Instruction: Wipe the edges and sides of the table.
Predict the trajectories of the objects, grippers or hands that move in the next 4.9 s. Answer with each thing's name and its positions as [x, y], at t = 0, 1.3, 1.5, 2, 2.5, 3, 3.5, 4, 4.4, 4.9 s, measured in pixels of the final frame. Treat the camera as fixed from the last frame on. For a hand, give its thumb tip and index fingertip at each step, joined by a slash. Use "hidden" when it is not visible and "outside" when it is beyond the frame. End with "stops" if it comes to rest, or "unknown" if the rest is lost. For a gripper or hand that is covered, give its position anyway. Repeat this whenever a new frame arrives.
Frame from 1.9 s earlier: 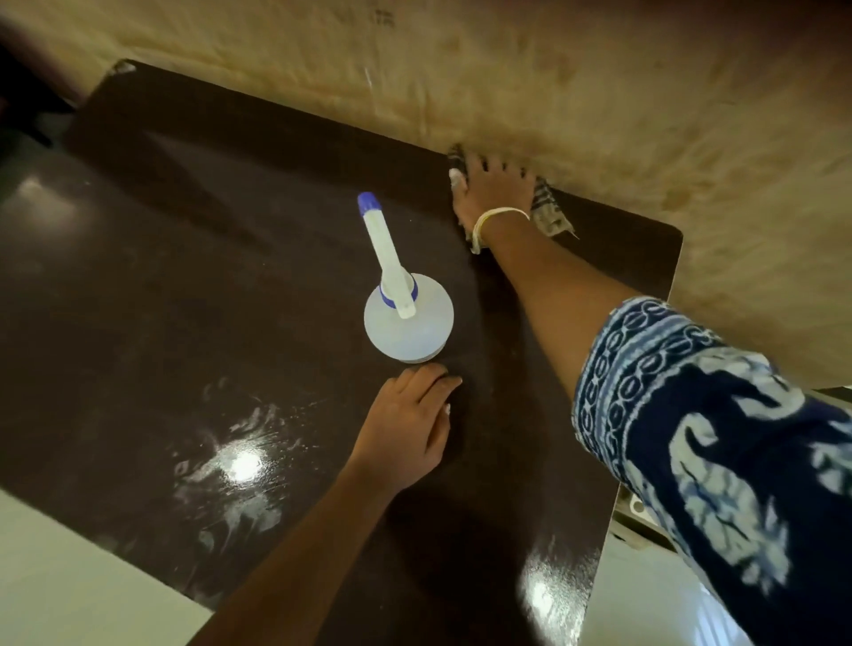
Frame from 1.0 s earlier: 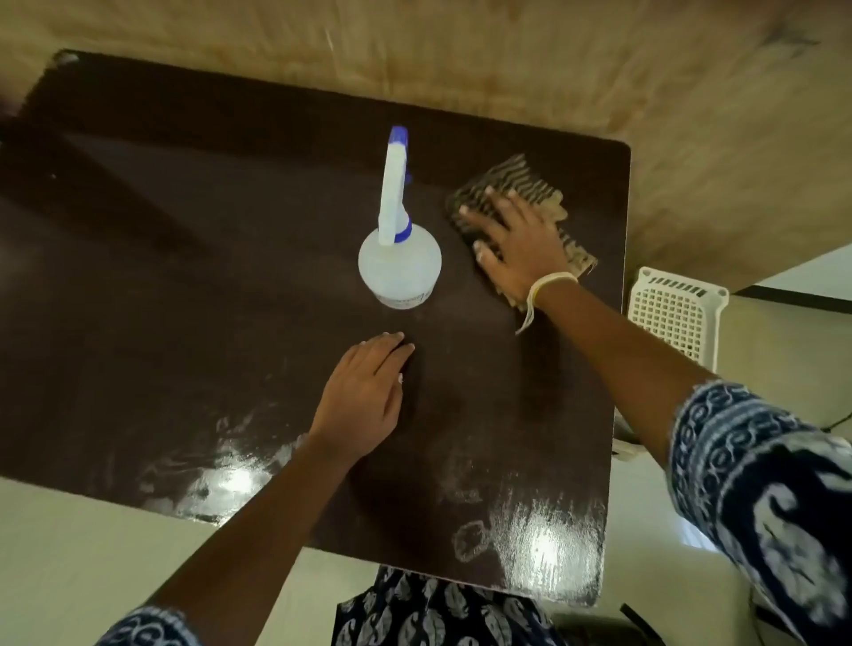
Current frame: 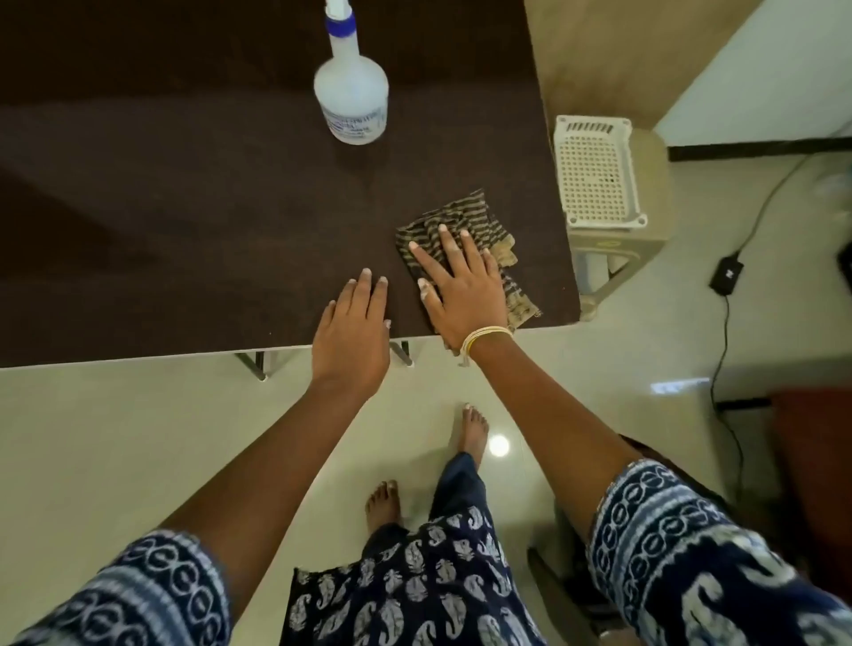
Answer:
brown and black checked cloth: [465, 262] [545, 307] [472, 321] [528, 312] [458, 317] [393, 326] [263, 341] [371, 327] [175, 341] [98, 348]
left hand: [383, 318]/[375, 276] [389, 332]/[379, 283] [368, 337]/[384, 285] [329, 339]/[372, 294] [279, 354]/[319, 307] [166, 368]/[209, 326] [83, 364]/[120, 326] [77, 371]/[112, 324] [73, 373]/[112, 326] outside
right hand: [426, 281]/[422, 242] [512, 296]/[559, 300] [440, 309]/[491, 317] [503, 300]/[551, 307] [435, 303]/[480, 303] [369, 312]/[406, 306] [249, 321]/[285, 306] [350, 313]/[381, 302] [150, 327]/[184, 312] [65, 333]/[104, 319]

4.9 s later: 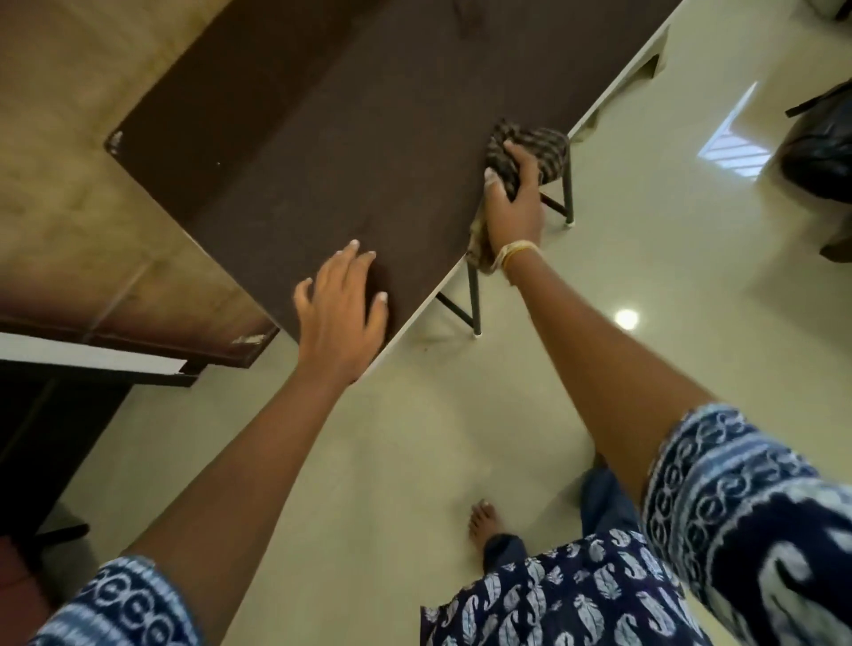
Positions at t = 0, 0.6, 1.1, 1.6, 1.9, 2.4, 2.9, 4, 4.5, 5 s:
brown and black checked cloth: [515, 176] [498, 202] [437, 237] [495, 145] [355, 325] [430, 236] [351, 369] [369, 361] [406, 315] [370, 413]
left hand: [371, 298]/[362, 262] [300, 336]/[311, 328] [301, 328]/[311, 322] [298, 332]/[309, 326] [296, 333]/[312, 323] [300, 330]/[306, 334] [302, 326]/[300, 337] [302, 325]/[308, 321] [298, 324]/[310, 317] [297, 327]/[319, 317]
right hand: [484, 186]/[495, 158] [467, 194]/[479, 164] [415, 247]/[413, 212] [459, 171]/[464, 139] [342, 359]/[328, 328] [400, 255]/[399, 237] [338, 396]/[341, 381] [353, 346]/[413, 317] [398, 298]/[428, 288] [366, 389]/[367, 387]

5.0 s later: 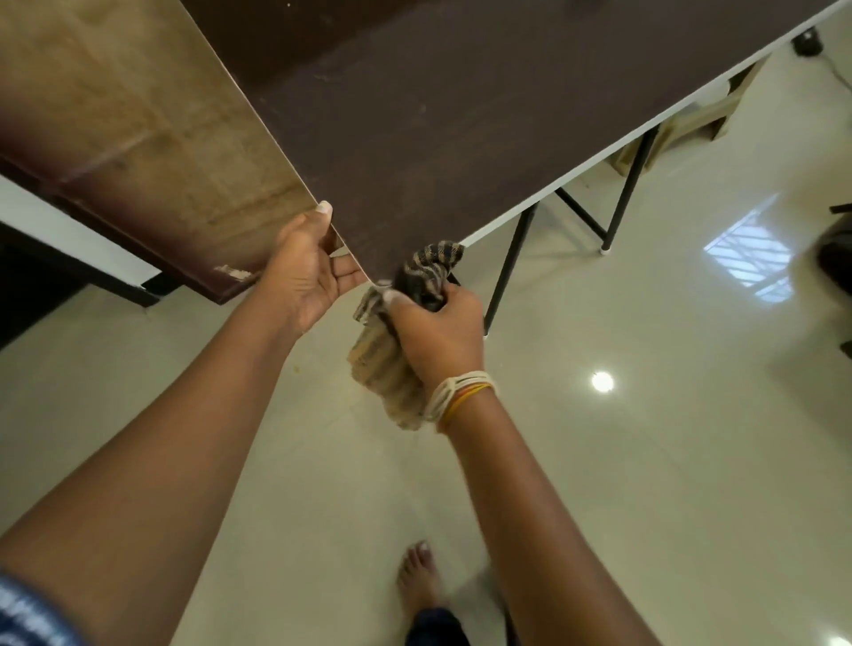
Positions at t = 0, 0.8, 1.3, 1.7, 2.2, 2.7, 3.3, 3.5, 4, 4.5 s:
brown and black checked cloth: [403, 324] [375, 258] [275, 122] [348, 215] [252, 78] [205, 7] outside outside outside outside
left hand: [326, 209]/[352, 214] [297, 261]/[368, 245] [321, 273]/[389, 259] [292, 254]/[361, 233] [239, 151]/[300, 139] [212, 62]/[270, 64] [231, 61]/[262, 76] [228, 60]/[250, 86] [214, 37]/[231, 40] [213, 40]/[227, 25]
right hand: [411, 287]/[409, 291] [378, 300]/[370, 294] [272, 151]/[291, 145] [371, 260]/[347, 260] [249, 106]/[252, 103] [197, 35]/[208, 40] outside outside outside [165, 11]/[183, 28]

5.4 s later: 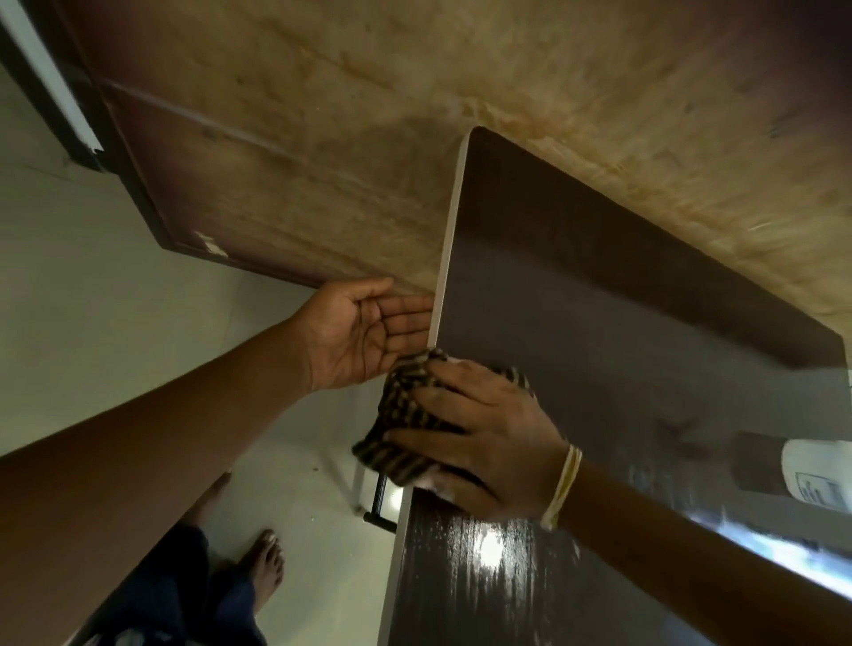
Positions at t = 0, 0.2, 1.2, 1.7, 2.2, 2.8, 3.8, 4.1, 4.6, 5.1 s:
brown and black checked cloth: [433, 416] [443, 240] [426, 518] outside outside [608, 600] outside outside outside [606, 341]
left hand: [392, 282]/[441, 308] [392, 279]/[434, 311] [384, 388]/[423, 389] outside/[395, 644] outside [444, 620]/[404, 585] [386, 595]/[390, 578] outside outside [528, 345]/[483, 319]
right hand: [420, 444]/[400, 405] [439, 252]/[433, 232] [390, 587]/[380, 541] outside outside [692, 537]/[640, 551] outside/[507, 639] outside outside [688, 279]/[615, 280]

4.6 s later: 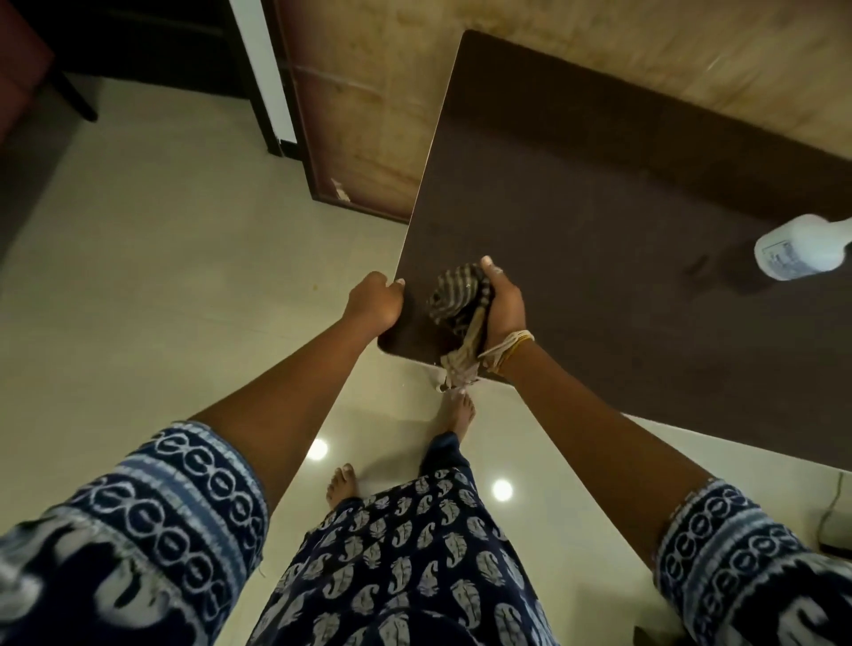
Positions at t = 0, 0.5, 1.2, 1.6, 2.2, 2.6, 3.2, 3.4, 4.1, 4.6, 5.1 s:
brown and black checked cloth: [462, 313] [537, 120] [474, 55] [562, 74] [615, 85] [740, 141] [691, 135] [619, 110] [648, 132] [515, 196] [467, 331]
left hand: [401, 272]/[392, 285] [479, 119]/[460, 117] [478, 82]/[459, 45] [479, 82]/[462, 48] [578, 96]/[567, 60] [690, 135]/[677, 99] [608, 101]/[594, 68] [543, 84]/[526, 53] [478, 118]/[449, 98] [445, 197]/[421, 183] [404, 323]/[394, 312]
right hand: [476, 253]/[454, 271] [567, 66]/[539, 88] [468, 42]/[468, 36] [542, 41]/[550, 67] [617, 73]/[620, 88] [747, 113]/[746, 132] [656, 85]/[654, 99] [578, 71]/[581, 73] [620, 123]/[626, 112] [482, 212]/[475, 189] [438, 350]/[423, 320]

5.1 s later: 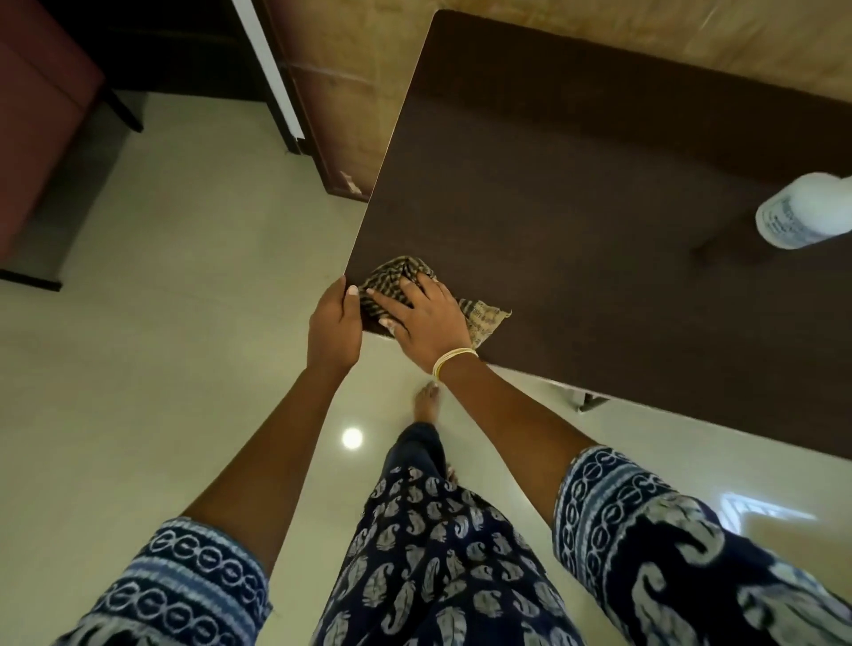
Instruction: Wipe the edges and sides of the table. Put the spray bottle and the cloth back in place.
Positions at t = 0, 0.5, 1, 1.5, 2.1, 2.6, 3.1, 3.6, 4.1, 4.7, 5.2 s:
brown and black checked cloth: [419, 300] [401, 350] [397, 426] [455, 454] [649, 461] [794, 437] [785, 360] [800, 360] stops
white spray bottle with blue nozzle: [812, 209] [812, 209] [812, 209] [812, 209] [812, 209] [812, 209] [812, 209] [810, 200] [805, 206] outside outside
left hand: [349, 288]/[348, 280] [354, 338]/[361, 326] [387, 394]/[397, 401] [467, 402]/[474, 402] [700, 441]/[674, 427] [831, 413]/[794, 390] [782, 329]/[760, 304] [827, 223]/[804, 197] [838, 223]/[821, 195] outside outside
right hand: [389, 317]/[377, 289] [399, 369]/[381, 345] [417, 413]/[401, 394] [476, 483]/[457, 432] [703, 500]/[669, 474] outside/[830, 444] [845, 366]/[849, 360] [851, 231]/outside outside outside outside

